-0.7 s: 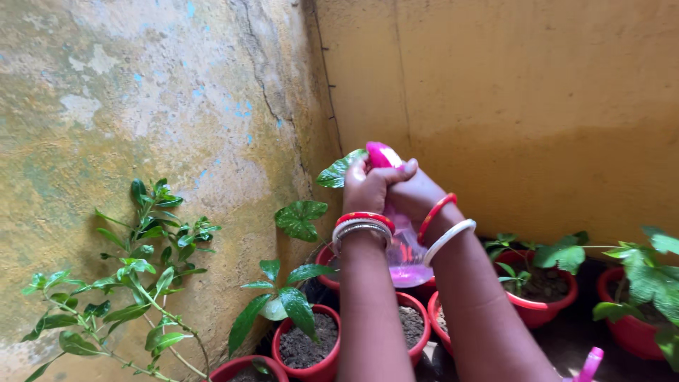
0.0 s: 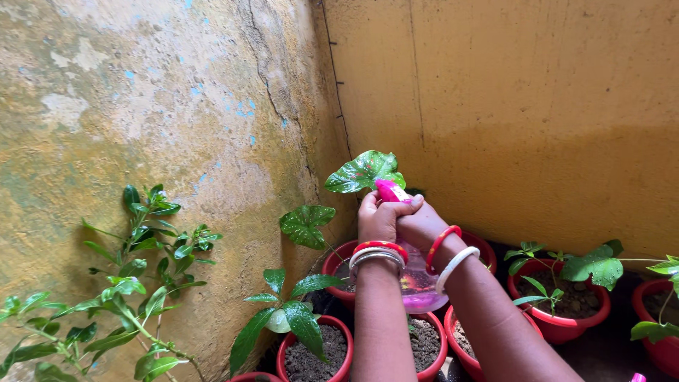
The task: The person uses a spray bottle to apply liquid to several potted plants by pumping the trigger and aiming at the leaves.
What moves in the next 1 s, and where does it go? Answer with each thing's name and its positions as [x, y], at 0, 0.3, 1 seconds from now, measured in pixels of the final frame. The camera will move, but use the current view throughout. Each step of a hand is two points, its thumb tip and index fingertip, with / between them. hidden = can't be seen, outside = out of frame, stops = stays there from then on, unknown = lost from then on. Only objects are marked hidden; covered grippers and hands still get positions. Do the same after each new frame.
left hand: [415, 199]/[394, 184] [411, 204]/[392, 187] [425, 201]/[409, 189]
right hand: [383, 219]/[380, 210] [379, 220]/[378, 207] [393, 220]/[395, 209]

